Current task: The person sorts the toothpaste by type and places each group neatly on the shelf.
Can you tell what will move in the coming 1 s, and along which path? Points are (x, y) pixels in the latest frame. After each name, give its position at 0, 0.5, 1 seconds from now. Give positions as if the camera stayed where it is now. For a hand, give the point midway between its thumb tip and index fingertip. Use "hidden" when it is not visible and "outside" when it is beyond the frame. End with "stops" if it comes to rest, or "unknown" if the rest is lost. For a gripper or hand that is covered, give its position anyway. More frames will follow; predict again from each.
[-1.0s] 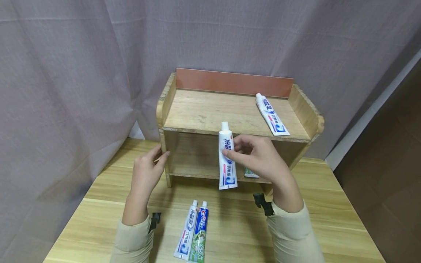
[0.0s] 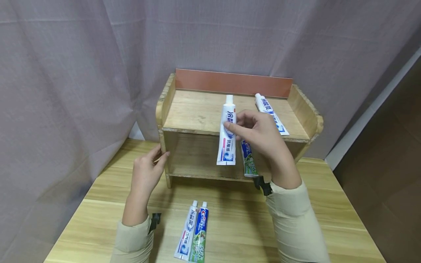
white toothpaste tube: (228, 131) (224, 118) hidden
right hand: (235, 126) (230, 109) unknown

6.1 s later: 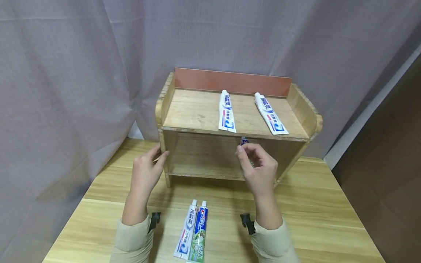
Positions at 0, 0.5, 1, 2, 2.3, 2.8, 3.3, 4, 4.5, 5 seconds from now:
right hand: (246, 149) (237, 167) (227, 185) (216, 203) (214, 205) (212, 215) (210, 224) (210, 224) (212, 224) (213, 222)

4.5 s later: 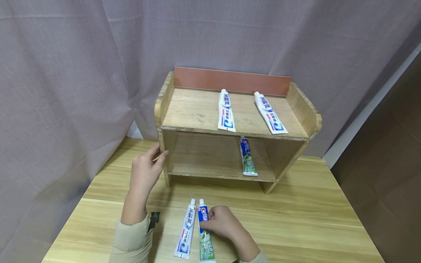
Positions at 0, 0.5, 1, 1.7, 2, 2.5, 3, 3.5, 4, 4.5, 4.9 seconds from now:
blue and green Crest toothpaste tube: (205, 232) (206, 230) (208, 227) (209, 222) (211, 217) (213, 210) (213, 206) (213, 202) (214, 199) (213, 195) (214, 189)
right hand: (212, 224) (212, 221) (212, 218) (216, 213) (217, 208) (219, 202) (220, 198) (220, 194) (221, 191) (220, 187) (221, 183)

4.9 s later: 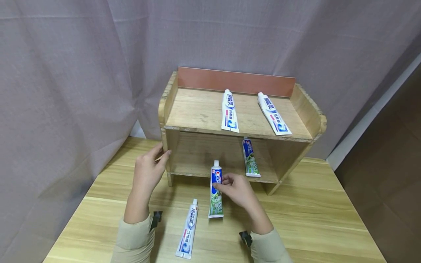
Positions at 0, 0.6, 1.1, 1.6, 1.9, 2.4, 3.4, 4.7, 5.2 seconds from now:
blue and green Crest toothpaste tube: (216, 190) (218, 183) (219, 175) (219, 171) (220, 169) (222, 165) (222, 158) stops
right hand: (223, 183) (225, 176) (227, 169) (227, 164) (227, 161) (229, 157) (230, 147) (232, 148) (232, 150)

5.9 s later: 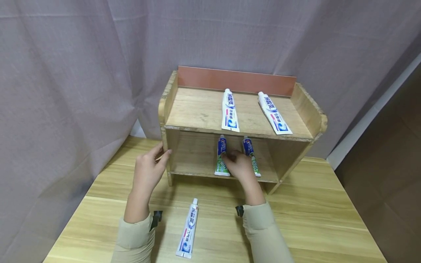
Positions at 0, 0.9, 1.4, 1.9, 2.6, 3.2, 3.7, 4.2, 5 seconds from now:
right hand: (232, 154) (232, 162) (234, 171) (233, 175) (217, 185) (196, 208) (198, 212) (199, 216) (201, 220)

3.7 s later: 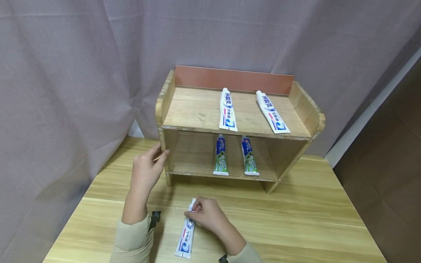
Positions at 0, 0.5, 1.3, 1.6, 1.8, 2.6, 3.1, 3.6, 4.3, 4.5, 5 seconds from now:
white toothpaste tube: (188, 229) (188, 229) (195, 229) (196, 230) (196, 231) (196, 230) (198, 224) (199, 221) (200, 215) (201, 213) (202, 210)
right hand: (197, 212) (198, 216) (200, 220) (200, 221) (199, 222) (199, 222) (202, 217) (203, 211) (203, 206) (204, 204) (206, 201)

